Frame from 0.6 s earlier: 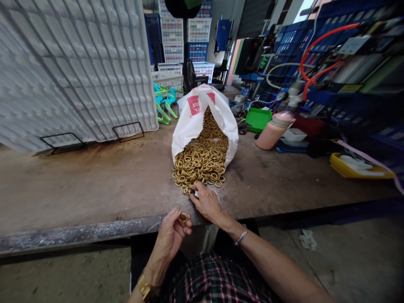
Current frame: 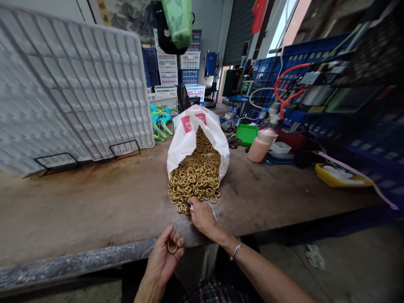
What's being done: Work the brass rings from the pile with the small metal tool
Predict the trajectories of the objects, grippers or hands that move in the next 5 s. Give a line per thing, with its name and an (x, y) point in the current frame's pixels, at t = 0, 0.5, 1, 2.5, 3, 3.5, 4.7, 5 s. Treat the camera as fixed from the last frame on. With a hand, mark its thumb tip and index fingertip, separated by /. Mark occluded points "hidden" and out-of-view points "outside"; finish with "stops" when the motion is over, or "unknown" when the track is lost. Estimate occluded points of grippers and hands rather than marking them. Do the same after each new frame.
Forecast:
small metal blade tool: (191, 207) (204, 201) (203, 209) (198, 219) (191, 229) (193, 207) (192, 219) (191, 218)
small bunch of brass rings: (172, 246) hidden hidden hidden hidden (177, 252) hidden hidden
brass ring: hidden (197, 205) (194, 219) (187, 223) (187, 227) (181, 234) hidden hidden
left hand: (174, 223)/(169, 237) (187, 219)/(186, 217) (195, 221)/(198, 213) (185, 226)/(187, 232) (185, 226)/(187, 235) (179, 227)/(183, 236) (180, 222)/(181, 227) (182, 224)/(184, 231)
right hand: (194, 208)/(189, 204) (200, 200)/(198, 204) (194, 218)/(195, 215) (192, 218)/(188, 223) (196, 233)/(189, 229) (196, 211)/(192, 205) (185, 220)/(184, 222) (183, 218)/(185, 224)

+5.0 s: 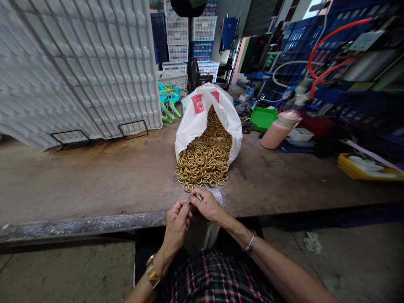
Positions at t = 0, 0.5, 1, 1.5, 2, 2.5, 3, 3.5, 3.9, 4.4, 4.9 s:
small metal blade tool: (198, 197) (199, 197) (192, 206) (193, 200) (187, 193) (199, 192) (207, 194) (210, 191) (213, 186) (212, 188) (205, 186)
brass ring: hidden hidden hidden hidden hidden hidden (194, 202) (202, 197) (207, 193) (206, 192) (197, 192)
left hand: (190, 202)/(191, 208) (188, 204)/(188, 210) (188, 203)/(187, 211) (190, 209)/(190, 219) (179, 208)/(180, 206) (179, 202)/(179, 203) (192, 202)/(193, 207) (206, 201)/(206, 204) (209, 193)/(209, 200) (207, 191)/(206, 199) (198, 192)/(197, 199)
right hand: (191, 196)/(191, 202) (190, 197)/(190, 202) (196, 210)/(190, 208) (199, 204)/(193, 198) (191, 194)/(187, 190) (192, 190)/(191, 195) (196, 196)/(198, 203) (202, 193)/(204, 199) (207, 187)/(210, 195) (205, 187)/(206, 194) (197, 186)/(200, 194)

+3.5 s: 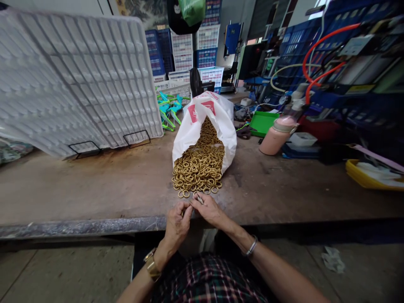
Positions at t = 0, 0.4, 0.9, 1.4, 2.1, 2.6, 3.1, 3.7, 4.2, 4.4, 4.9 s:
small metal blade tool: (199, 199) (204, 194) (202, 195) (195, 194) (186, 207) (186, 207) (184, 203) (185, 198) (187, 202) (187, 200) (184, 199)
brass ring: (191, 205) (197, 201) (195, 199) (187, 199) (182, 200) (181, 201) (180, 210) hidden hidden hidden hidden
left hand: (194, 209)/(194, 212) (197, 201)/(198, 207) (196, 199)/(196, 206) (187, 199)/(187, 206) (179, 199)/(180, 206) (179, 202)/(180, 210) (177, 212)/(177, 221) (161, 207)/(164, 204) (170, 201)/(172, 200) (172, 202)/(174, 207) (174, 204)/(176, 211)
right hand: (191, 201)/(194, 206) (198, 194)/(199, 202) (195, 194)/(197, 201) (188, 194)/(190, 202) (188, 209)/(183, 208) (190, 209)/(185, 206) (189, 208)/(185, 203) (191, 200)/(188, 196) (179, 202)/(180, 206) stops

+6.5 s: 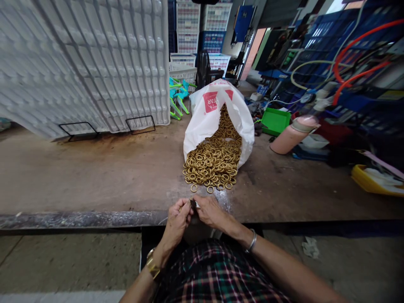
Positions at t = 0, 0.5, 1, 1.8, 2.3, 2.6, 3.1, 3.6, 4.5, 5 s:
small metal blade tool: (195, 205) (195, 207) (194, 192) (204, 193) (198, 197) (197, 198) (200, 195) (194, 206) (192, 182) (201, 194)
small bunch of brass rings: hidden hidden (181, 223) (180, 216) hidden hidden hidden hidden (176, 216) hidden
left hand: (192, 201)/(191, 209) (192, 203)/(192, 210) (185, 204)/(186, 212) (184, 200)/(183, 197) (190, 205)/(191, 209) (191, 203)/(191, 208) (189, 203)/(190, 209) (190, 203)/(190, 211) (178, 203)/(179, 204) (192, 196)/(191, 192)
right hand: (198, 207)/(194, 206) (199, 208)/(195, 205) (198, 194)/(197, 189) (192, 195)/(196, 202) (189, 198)/(193, 203) (190, 198)/(193, 204) (193, 195)/(192, 203) (199, 208)/(193, 205) (198, 184)/(193, 180) (195, 194)/(195, 198)

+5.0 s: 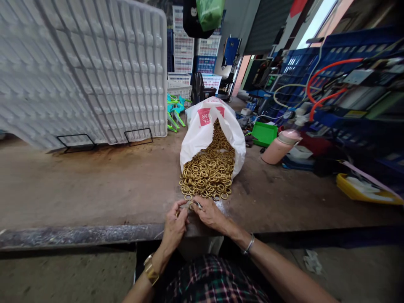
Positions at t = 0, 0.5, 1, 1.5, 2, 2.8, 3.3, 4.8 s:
brass ring: (191, 205) (188, 207) (187, 210) (186, 211) (186, 212) (185, 210) (183, 213) hidden
left hand: (188, 207)/(188, 202) (188, 208)/(188, 211) (188, 210)/(187, 214) (185, 210)/(186, 214) (187, 211)/(189, 217) (184, 212)/(184, 217) (181, 212)/(180, 220) unknown

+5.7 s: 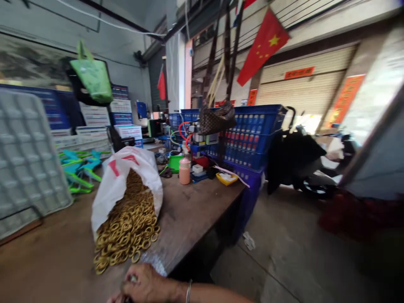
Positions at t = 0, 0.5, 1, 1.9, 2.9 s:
small metal blade tool: (133, 279) (135, 273) (136, 273) (137, 275) (130, 300)
right hand: (126, 290)/(125, 289) (125, 279)/(125, 288) (124, 282)/(125, 291) (126, 285)/(129, 295) (136, 300)/outside

